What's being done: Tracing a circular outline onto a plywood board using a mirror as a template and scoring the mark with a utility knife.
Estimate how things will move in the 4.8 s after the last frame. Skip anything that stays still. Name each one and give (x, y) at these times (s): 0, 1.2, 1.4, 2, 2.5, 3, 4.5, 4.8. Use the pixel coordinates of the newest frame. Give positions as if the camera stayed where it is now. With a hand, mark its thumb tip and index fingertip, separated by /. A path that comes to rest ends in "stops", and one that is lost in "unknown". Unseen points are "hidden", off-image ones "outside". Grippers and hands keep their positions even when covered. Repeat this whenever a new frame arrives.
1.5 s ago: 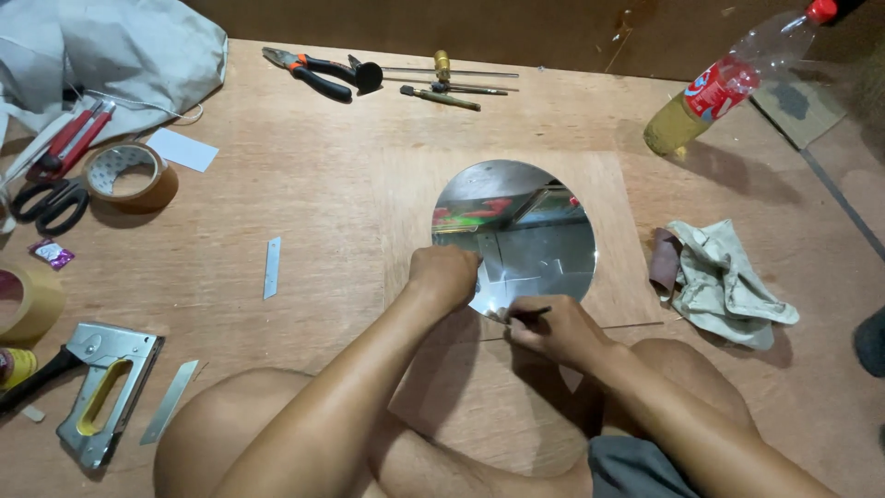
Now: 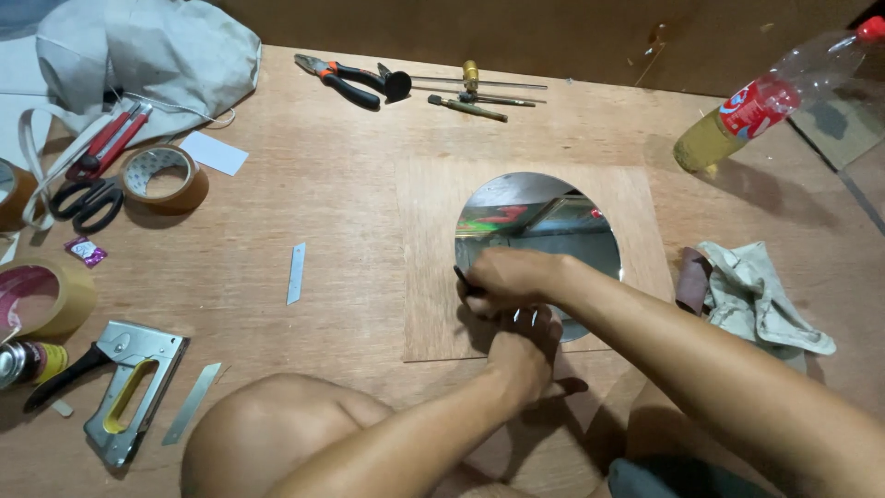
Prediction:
black pencil: (463, 279) (454, 231) (450, 238) (463, 182) (510, 147) (495, 155) (580, 338) (539, 336)
left hand: (574, 389)/(551, 324) (577, 370)/(546, 321) (546, 313)/(520, 291) (540, 312)/(511, 278) (541, 309)/(512, 272) (540, 306)/(511, 271) (480, 284)/(461, 229) (478, 284)/(460, 226)
right hand: (469, 313)/(492, 303) (445, 263)/(467, 261) (448, 273)/(469, 266) (449, 211)/(462, 215) (492, 166)/(497, 169) (481, 172)/(484, 174) (574, 355)/(566, 341) (528, 350)/(518, 340)

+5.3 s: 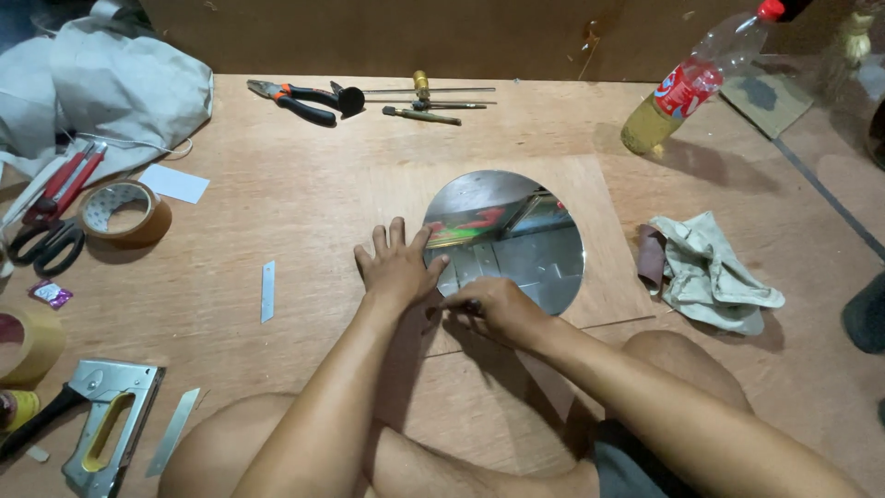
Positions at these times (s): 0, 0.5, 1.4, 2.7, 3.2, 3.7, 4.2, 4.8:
round mirror: (502, 246) (502, 246) (498, 245) (564, 10) (545, 3) (534, 1) stops
black pencil: (463, 307) (569, 292) (616, 228) outside outside (553, 189) (676, 226) (641, 260)
thin plywood board: (501, 249) (501, 249) (501, 249) (501, 249) (501, 249) (501, 249) (501, 249) (486, 231)
crumpled whitish rag: (712, 273) (712, 273) (712, 273) (712, 273) (712, 273) (712, 273) (782, 279) (767, 291)
maroon sandpaper roll: (650, 256) (650, 256) (650, 256) (650, 256) (650, 256) (650, 256) (726, 269) (740, 297)
left hand: (443, 260)/(426, 230) (440, 249)/(427, 231) (422, 217)/(401, 226) (425, 229)/(405, 193) (419, 223)/(403, 189) (442, 255)/(436, 212) (437, 327)/(432, 280) (403, 283)/(377, 253)
right hand: (461, 320)/(448, 308) (563, 307)/(554, 302) (605, 242)/(589, 240) outside outside (556, 197)/(545, 204) (678, 231)/(679, 230) (604, 251)/(608, 234)

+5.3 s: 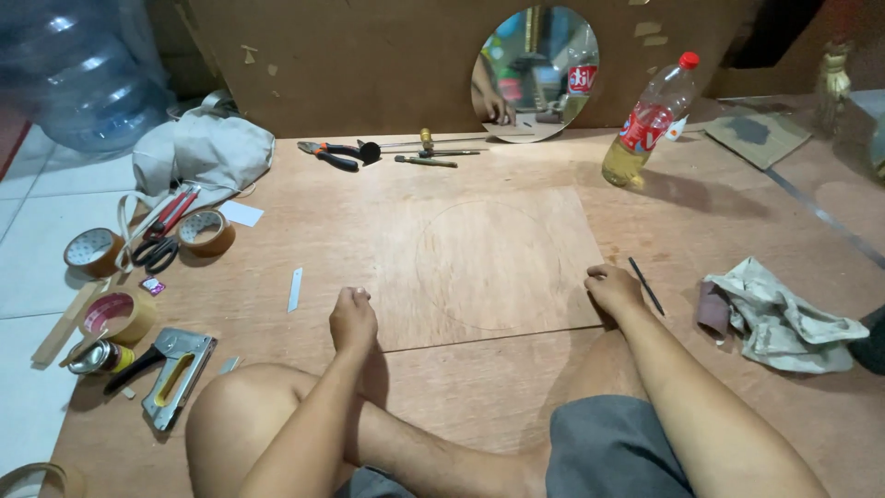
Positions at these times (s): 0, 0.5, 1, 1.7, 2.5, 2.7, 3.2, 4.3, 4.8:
red utility knife: (170, 214) (170, 214) (170, 214) (163, 239) (296, 213) (414, 296) (568, 252) (601, 122) (473, 178)
left hand: (358, 291)/(366, 297) (378, 277)/(380, 307) (184, 217)/(206, 207) (137, 245)/(173, 230) (130, 219)/(161, 210) (229, 203)/(240, 195) (389, 305)/(385, 275) (442, 289)/(422, 236) (461, 279)/(417, 209)
right hand: (588, 281)/(588, 273) (586, 282)/(588, 272) (441, 289)/(434, 276) (150, 233)/(140, 233) (255, 211)/(270, 204) (387, 281)/(389, 292) (552, 227)/(544, 239) (563, 109)/(533, 75) (464, 168)/(444, 164)

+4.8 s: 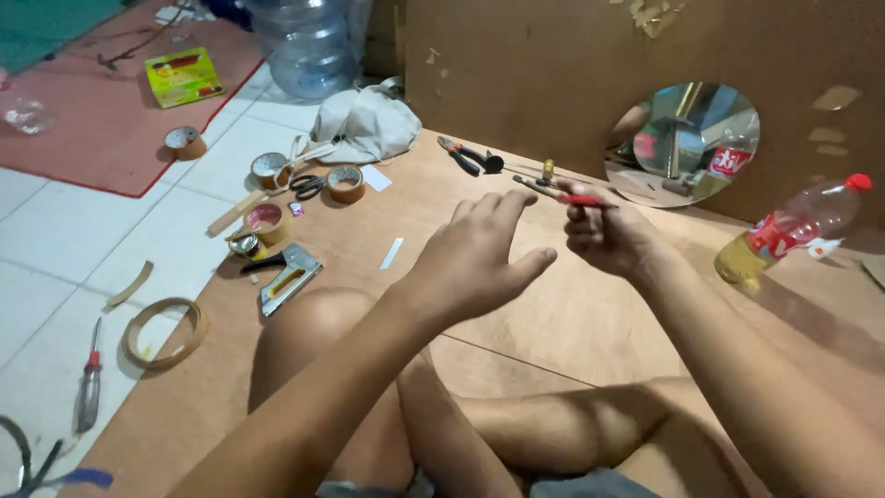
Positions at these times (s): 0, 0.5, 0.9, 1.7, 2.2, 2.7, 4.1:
thin plywood board: (567, 304) (575, 309) (559, 295) (530, 288) (538, 293) (527, 271) (515, 267)
red utility knife: (581, 201) (721, 255) (680, 293) (641, 296) (619, 274) (632, 272) (602, 264)
left hand: (545, 255)/(530, 199) (527, 305)/(519, 277) (543, 322)/(552, 278) (549, 281)/(516, 301) (532, 346)/(544, 300) (555, 321)/(549, 265) (557, 332)/(556, 287)
right hand: (576, 186)/(560, 180) (706, 287)/(694, 274) (669, 279)/(648, 281) (615, 304)/(625, 304) (606, 292)/(616, 273) (628, 280)/(617, 280) (593, 283)/(600, 283)

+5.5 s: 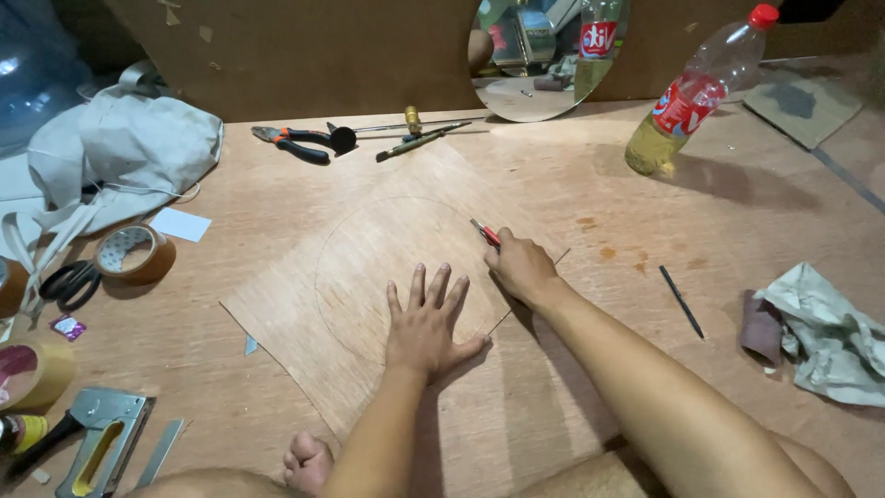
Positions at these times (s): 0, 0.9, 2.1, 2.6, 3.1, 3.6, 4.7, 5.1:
red utility knife: (489, 235) (494, 235) (501, 252) (501, 258) (495, 249) (498, 257) (497, 253) (503, 261)
right hand: (490, 248)/(505, 250) (494, 251)/(506, 255) (501, 268)/(512, 274) (501, 273)/(513, 276) (492, 269)/(506, 266) (496, 277)/(507, 279) (496, 272)/(506, 267) (499, 281)/(510, 279)

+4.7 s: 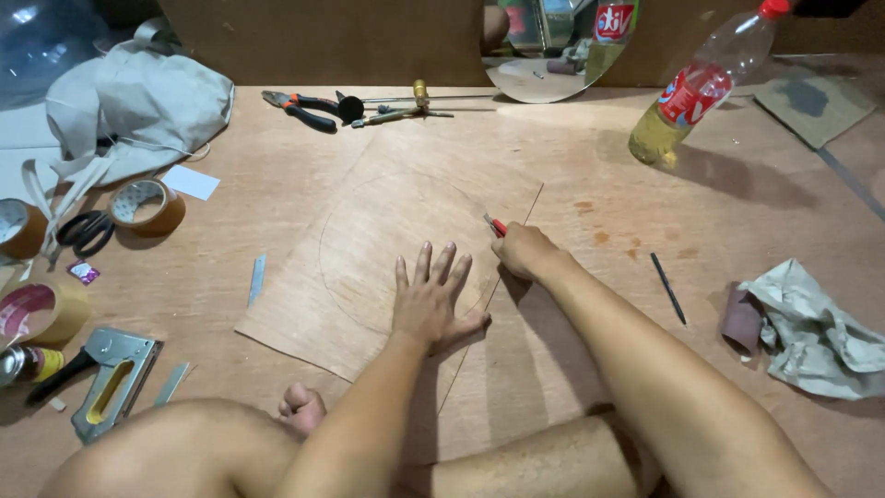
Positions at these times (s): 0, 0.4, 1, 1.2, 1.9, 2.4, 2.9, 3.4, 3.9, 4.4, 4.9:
red utility knife: (499, 228) (505, 237) (508, 248) (502, 227) (507, 242) (511, 250) (509, 236) (509, 246) (509, 252) (512, 232) (512, 240)
left hand: (486, 320)/(468, 256) (486, 318)/(469, 256) (490, 320)/(471, 254) (496, 334)/(476, 261) (496, 327)/(477, 260) (498, 327)/(479, 259) (499, 330)/(484, 261) (498, 328)/(482, 259) (498, 326)/(483, 259) stops
right hand: (496, 246)/(507, 244) (499, 256)/(510, 255) (496, 254)/(520, 264) (489, 232)/(513, 242) (498, 253)/(515, 259) (503, 264)/(518, 269) (498, 250)/(517, 254) (495, 256)/(513, 266) (497, 266)/(515, 272) (501, 240)/(520, 250) (503, 253)/(519, 259)

